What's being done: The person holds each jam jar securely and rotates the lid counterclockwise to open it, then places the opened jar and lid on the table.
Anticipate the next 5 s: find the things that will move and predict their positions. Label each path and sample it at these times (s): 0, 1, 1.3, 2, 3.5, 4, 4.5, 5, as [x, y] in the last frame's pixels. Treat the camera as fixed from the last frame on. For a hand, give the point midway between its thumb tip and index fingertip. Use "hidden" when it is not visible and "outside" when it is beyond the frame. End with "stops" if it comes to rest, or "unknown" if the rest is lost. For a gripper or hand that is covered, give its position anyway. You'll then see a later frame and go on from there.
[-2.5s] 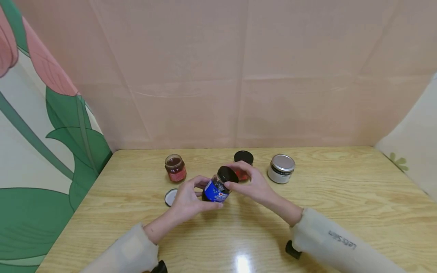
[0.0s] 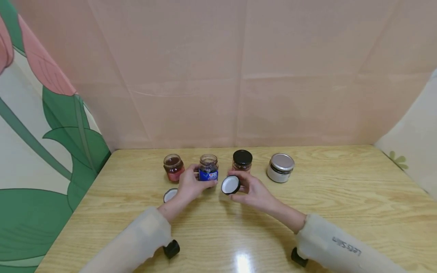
black lid with white inside: [231, 185] [223, 193] [219, 194] [212, 197] [208, 195] stops
left hand: [217, 173] [217, 171] [217, 171] [217, 171] [209, 177] [225, 183] [242, 183] [246, 174]
right hand: [237, 185] [231, 197] [227, 198] [221, 200] [228, 196] [244, 187] [258, 184] [267, 180]

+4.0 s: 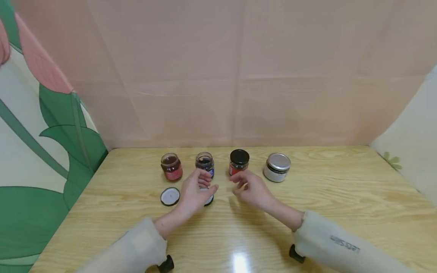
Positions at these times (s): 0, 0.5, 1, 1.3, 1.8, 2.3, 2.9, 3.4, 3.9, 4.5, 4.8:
red-label jam jar: [238, 167] [238, 167] [238, 167] [239, 168] [238, 167] [239, 169] [242, 171] [246, 172] [243, 174] [242, 179] [242, 180]
black lid with white inside: [240, 156] [240, 156] [240, 156] [239, 156] [239, 157] [239, 158] [246, 157] [250, 158] [249, 159] [251, 164] [251, 164]
left hand: [222, 181] [239, 182] [243, 173] [245, 171] [246, 170] [248, 175] [250, 175] [256, 182] [252, 181] [250, 185] [251, 187]
right hand: [241, 186] [255, 183] [264, 179] [265, 176] [266, 176] [266, 175] [272, 161] [266, 159] [260, 162] [258, 168] [258, 169]

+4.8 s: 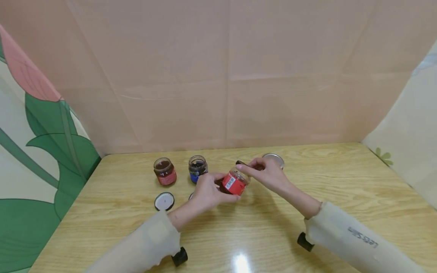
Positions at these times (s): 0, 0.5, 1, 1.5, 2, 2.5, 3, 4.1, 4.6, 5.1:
red-label jam jar: [236, 182] [235, 185] [235, 185] [235, 186] [236, 187] [237, 187] [235, 187] [232, 181] [231, 176] [231, 171]
black lid with white inside: [244, 166] [244, 169] [244, 169] [245, 169] [246, 172] [248, 174] [248, 174] [250, 170] [253, 172] [252, 182]
left hand: [244, 189] [244, 191] [244, 191] [244, 191] [244, 192] [245, 192] [244, 193] [241, 187] [238, 181] [239, 177]
right hand: [251, 170] [251, 170] [249, 172] [253, 176] [253, 175] [257, 176] [255, 179] [256, 171] [258, 173] [257, 182]

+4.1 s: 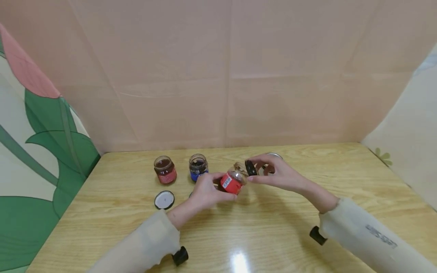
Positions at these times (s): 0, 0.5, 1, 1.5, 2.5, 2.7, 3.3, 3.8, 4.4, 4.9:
red-label jam jar: [233, 180] [232, 175] [232, 170] [233, 169] [232, 167] stops
black lid with white inside: [251, 169] [253, 171] [252, 180] [251, 188] [250, 193] [248, 194] [243, 196] [238, 195] stops
left hand: [242, 186] [238, 181] [240, 176] [241, 176] [242, 173] stops
right hand: [257, 170] [259, 173] [258, 181] [257, 189] [256, 196] [255, 197] [251, 200] [247, 200] [245, 199] [248, 198]

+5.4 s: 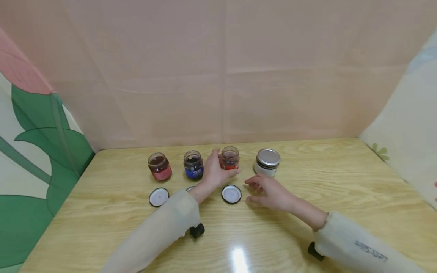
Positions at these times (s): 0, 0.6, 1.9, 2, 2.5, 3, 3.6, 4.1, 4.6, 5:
silver jar lid: [268, 157] [268, 157] [268, 157] [268, 157] [269, 157] [269, 157] [270, 158] [272, 157] [276, 162] [277, 165]
left hand: [239, 159] [246, 151] [277, 156] [276, 156] [274, 164] [275, 167] [278, 170] [281, 169] [281, 172] [281, 176]
right hand: [255, 191] [270, 181] [299, 166] [299, 166] [298, 167] [297, 168] [300, 167] [300, 157] [289, 160] [287, 166]

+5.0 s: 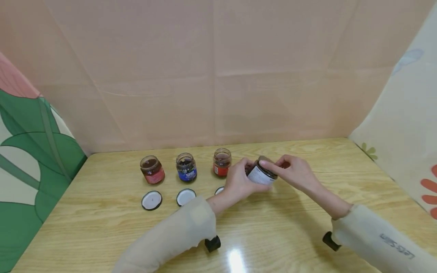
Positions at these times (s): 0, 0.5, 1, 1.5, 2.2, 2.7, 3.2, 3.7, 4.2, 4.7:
white-label jam jar: [262, 174] [260, 176] [258, 177] [255, 180] [256, 179] [254, 178] stops
silver jar lid: [268, 166] [267, 167] [267, 169] [266, 172] [266, 172] [263, 172] stops
left hand: [272, 177] [271, 179] [270, 181] [266, 183] [265, 181] [263, 179] [263, 180] [263, 180] [262, 182] [262, 183]
right hand: [278, 167] [277, 169] [276, 171] [273, 174] [270, 168] [274, 174] [274, 175] [274, 175] stops

